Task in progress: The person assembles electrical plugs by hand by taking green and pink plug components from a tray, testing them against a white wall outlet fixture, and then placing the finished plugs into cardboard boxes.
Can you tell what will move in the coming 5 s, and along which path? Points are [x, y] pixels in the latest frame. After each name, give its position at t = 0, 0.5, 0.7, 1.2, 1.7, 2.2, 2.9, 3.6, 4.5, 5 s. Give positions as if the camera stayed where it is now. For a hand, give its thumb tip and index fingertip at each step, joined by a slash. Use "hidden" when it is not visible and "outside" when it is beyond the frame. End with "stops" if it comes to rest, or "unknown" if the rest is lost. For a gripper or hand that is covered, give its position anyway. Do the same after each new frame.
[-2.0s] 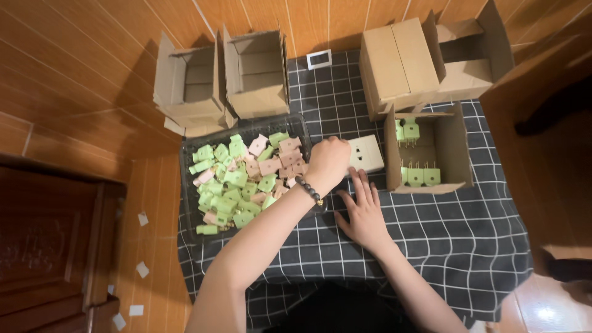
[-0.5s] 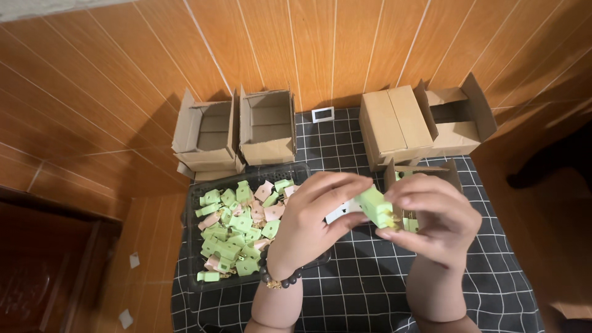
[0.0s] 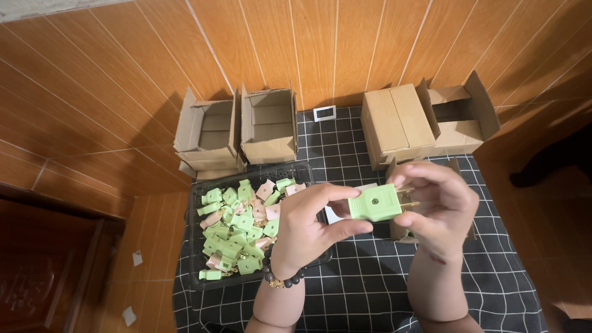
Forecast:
green two-pin plug: [376, 203] [382, 203] [379, 205] [373, 204] [373, 210] [381, 225] [379, 242] [439, 193] hidden hidden
left hand: [370, 225]/[358, 193] [370, 219]/[364, 184] [363, 219]/[362, 188] [379, 217]/[373, 174] [369, 221]/[370, 190] [373, 247]/[363, 207] [387, 268]/[384, 216] [431, 196]/[438, 185] [431, 173]/[427, 174] [423, 171]/[420, 177]
right hand: [393, 220]/[407, 171] [394, 223]/[413, 180] [390, 228]/[413, 177] [358, 225]/[380, 190] [372, 230]/[380, 214] [380, 245]/[393, 215] [375, 270]/[375, 250] [439, 236]/[457, 218] [432, 236]/[451, 219] [430, 237]/[451, 220]

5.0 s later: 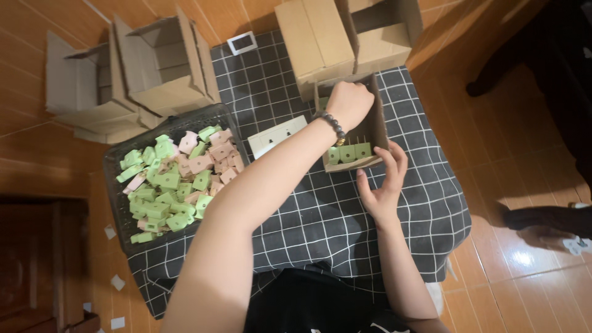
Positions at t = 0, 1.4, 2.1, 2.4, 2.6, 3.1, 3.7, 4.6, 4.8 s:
green two-pin plug: hidden hidden [179, 202] [267, 222] [263, 173] [243, 146] [233, 150] [238, 146] [238, 148]
left hand: [360, 98]/[358, 105] [209, 169]/[205, 173] [176, 212]/[153, 197] [240, 263]/[227, 219] [246, 200]/[228, 169] [223, 174]/[214, 137] [228, 147]/[209, 120] [225, 160]/[203, 127] [224, 167]/[203, 134]
right hand: [358, 169]/[377, 147] [359, 171]/[373, 149] [281, 229]/[300, 164] [283, 243]/[272, 190] [279, 199]/[275, 140] [265, 169]/[263, 117] [248, 171]/[241, 145] [257, 167]/[256, 118] [258, 171]/[257, 119]

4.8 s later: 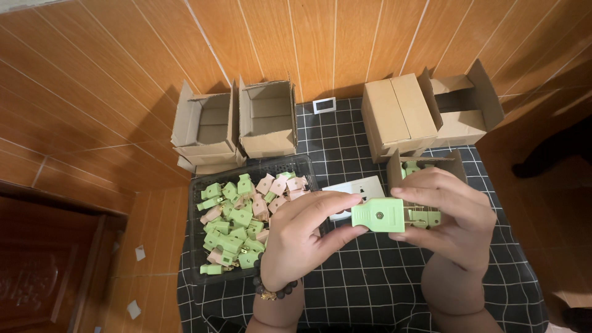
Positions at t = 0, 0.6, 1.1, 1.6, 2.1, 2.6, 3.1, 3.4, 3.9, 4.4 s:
green two-pin plug: [379, 215] [375, 213] [372, 206] [373, 205] [377, 207] [379, 212] [369, 200] [383, 207] [384, 204] [382, 201]
left hand: [365, 229]/[357, 199] [360, 220]/[354, 197] [356, 210]/[353, 187] [360, 218]/[350, 191] [363, 228]/[353, 195] [370, 208]/[373, 185] [364, 220]/[365, 205] [354, 217]/[351, 203] [352, 214]/[347, 192] [348, 209]/[347, 189]
right hand: [389, 236]/[398, 192] [388, 227]/[393, 192] [382, 226]/[390, 191] [385, 222]/[389, 182] [391, 230]/[392, 182] [372, 222]/[380, 192] [368, 207]/[376, 186] [385, 220]/[398, 186] [388, 218]/[401, 182] [395, 209]/[406, 180]

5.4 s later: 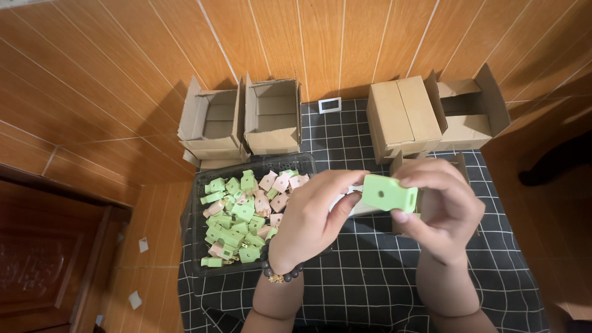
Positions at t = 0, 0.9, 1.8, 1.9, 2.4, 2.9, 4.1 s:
green two-pin plug: [388, 193] [376, 184] [366, 194] [372, 193] [370, 198] [315, 208] hidden
left hand: [355, 193]/[366, 175] [338, 190]/[346, 176] [362, 207]/[362, 185] [359, 207]/[358, 186] [360, 214]/[355, 177] [311, 229]/[297, 194] [340, 193]/[336, 187]
right hand: [390, 207]/[403, 185] [387, 192]/[393, 165] [359, 205]/[372, 171] [370, 206]/[396, 169] [373, 213]/[417, 163] unknown

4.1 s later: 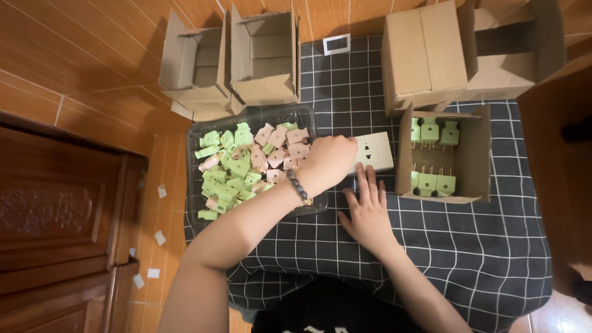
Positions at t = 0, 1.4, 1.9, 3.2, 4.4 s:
green two-pin plug: hidden [368, 151] hidden [316, 231] hidden
left hand: [351, 158]/[347, 152] [361, 155]/[369, 146] [377, 147]/[373, 152] [326, 245]/[323, 225] [319, 253]/[323, 245]
right hand: [342, 216]/[346, 194] [342, 215]/[343, 193] [341, 217]/[344, 195] [334, 251]/[331, 226] [460, 148]/[462, 150]

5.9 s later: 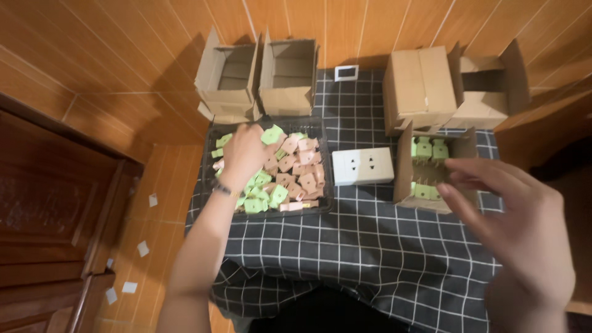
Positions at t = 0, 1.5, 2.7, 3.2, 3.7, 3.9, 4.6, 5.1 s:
green two-pin plug: [271, 135] [372, 152] [386, 152] [376, 152] [380, 151] [377, 152] [382, 145] [380, 138]
left hand: [281, 145]/[261, 143] [358, 159]/[359, 125] [372, 164]/[368, 126] [369, 152]/[369, 123] [366, 169]/[365, 129] [370, 161]/[368, 126] [369, 161]/[362, 124] [363, 147]/[362, 119]
right hand: [438, 194]/[444, 167] [382, 163]/[389, 137] [395, 167]/[401, 137] [384, 170]/[391, 150] [389, 164]/[394, 140] [379, 169]/[388, 144] [392, 157]/[395, 134] [387, 148]/[394, 122]

